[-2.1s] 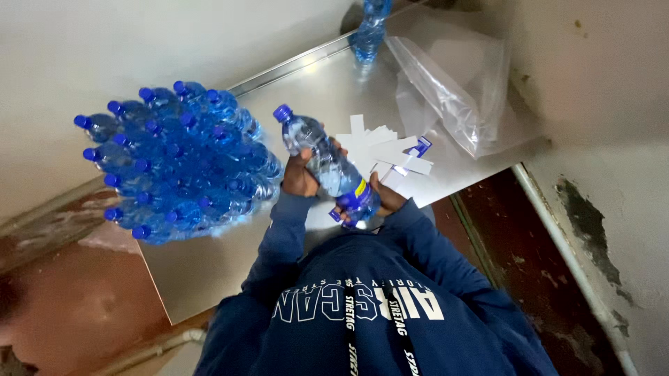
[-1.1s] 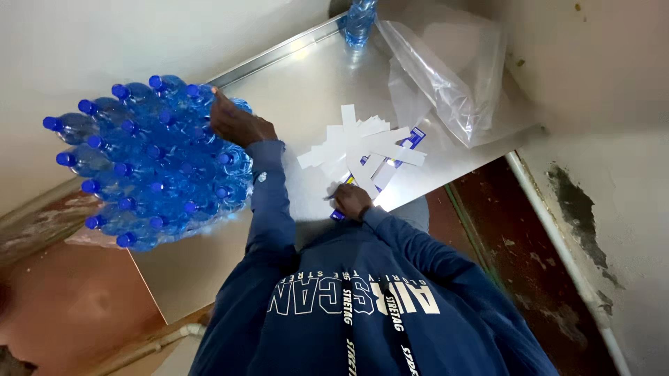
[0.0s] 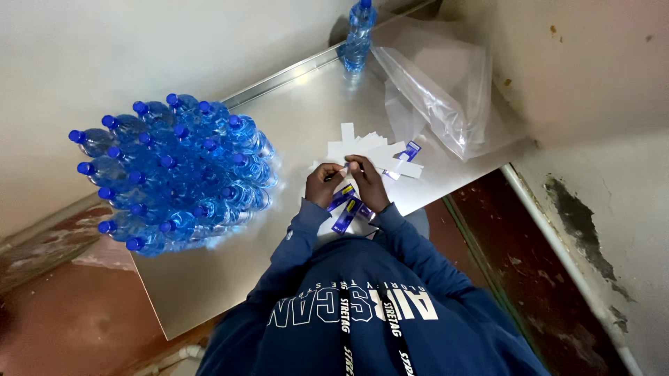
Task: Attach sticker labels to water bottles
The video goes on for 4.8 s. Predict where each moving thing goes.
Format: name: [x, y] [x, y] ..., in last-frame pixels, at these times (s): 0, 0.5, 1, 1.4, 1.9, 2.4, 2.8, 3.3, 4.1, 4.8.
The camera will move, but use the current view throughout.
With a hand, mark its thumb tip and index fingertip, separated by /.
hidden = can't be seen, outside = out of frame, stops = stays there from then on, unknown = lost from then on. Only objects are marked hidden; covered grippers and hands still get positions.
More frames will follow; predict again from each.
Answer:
blue-capped water bottle: [358, 40] [358, 40] [358, 40] [362, 41] [337, 127] [331, 167] [337, 177] [339, 176] [347, 175] [327, 170]
blue and yellow sticker label: [351, 180] [363, 152] [355, 148] [415, 150] [382, 159] [359, 207] [360, 212] [357, 213] [359, 211] [341, 200]
white backing strip: [343, 171] [312, 153] [348, 133] hidden hidden hidden hidden hidden hidden hidden
left hand: [343, 170]/[342, 166] [290, 158]/[286, 153] [347, 135]/[342, 127] [373, 62]/[345, 42] [317, 120]/[342, 121] [347, 206]/[336, 160] [352, 215]/[340, 159] [352, 213]/[340, 163] [353, 214]/[343, 163] [333, 201]/[319, 156]
right hand: [353, 162]/[347, 157] [393, 138]/[385, 141] [348, 149]/[354, 131] [412, 144]/[411, 145] [388, 157]/[386, 167] [369, 201]/[381, 207] [368, 208]/[377, 210] [365, 208]/[372, 211] [372, 209]/[375, 205] [421, 173]/[422, 158]

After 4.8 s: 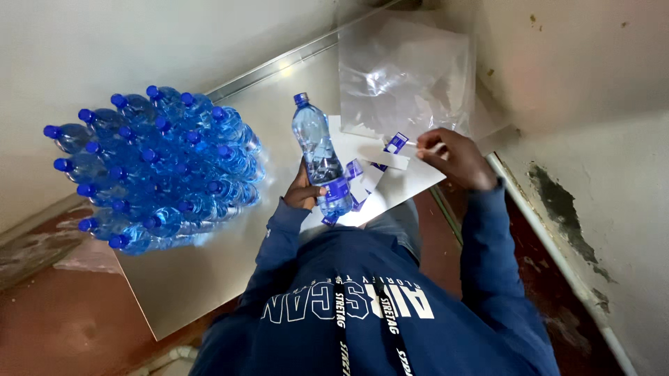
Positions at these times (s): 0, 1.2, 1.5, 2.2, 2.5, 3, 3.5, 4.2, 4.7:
blue-capped water bottle: [321, 159] [317, 172] [324, 170] [256, 120] stops
blue and yellow sticker label: [336, 190] [339, 201] [344, 202] [288, 150] [268, 132] stops
bunch of blue and yellow labels: [334, 214] [334, 214] [334, 214] [334, 214] [334, 214] [332, 203] [332, 213] [376, 228] [358, 238]
pile of white backing strips: [352, 144] [352, 144] [352, 144] [352, 144] [352, 144] [352, 144] [352, 144] [352, 144] [335, 141]
left hand: [328, 191]/[312, 146] [288, 153]/[310, 128] [304, 150]/[320, 127] [274, 116]/[231, 99] [322, 189]/[313, 170] [335, 219]/[326, 205] [333, 237]/[332, 231] [358, 232]/[357, 224] [338, 177]/[344, 160]
right hand: [414, 158]/[414, 144] [354, 179]/[318, 194] [352, 178]/[323, 189] [354, 204]/[354, 199] [338, 231]/[338, 226] [329, 219]/[328, 223] [332, 216]/[329, 224] [383, 218]/[379, 217] [360, 224]/[354, 223]

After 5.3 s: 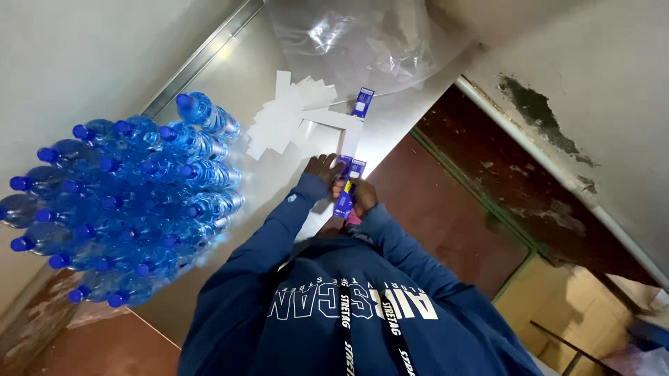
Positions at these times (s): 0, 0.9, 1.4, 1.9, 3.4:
bunch of blue and yellow labels: [349, 188] [355, 188] [350, 182] [344, 177] [348, 164]
blue and white label strip: [362, 103] [355, 110] [355, 112] [353, 118] [349, 133]
left hand: [338, 176]/[347, 164] [340, 178]/[342, 163] [340, 161]/[339, 162] [331, 170]/[333, 162] [355, 165]/[339, 154]
right hand: [346, 177]/[343, 178] [349, 176]/[344, 177] [341, 172]/[337, 175] [337, 163]/[335, 167] [346, 162]/[342, 177]

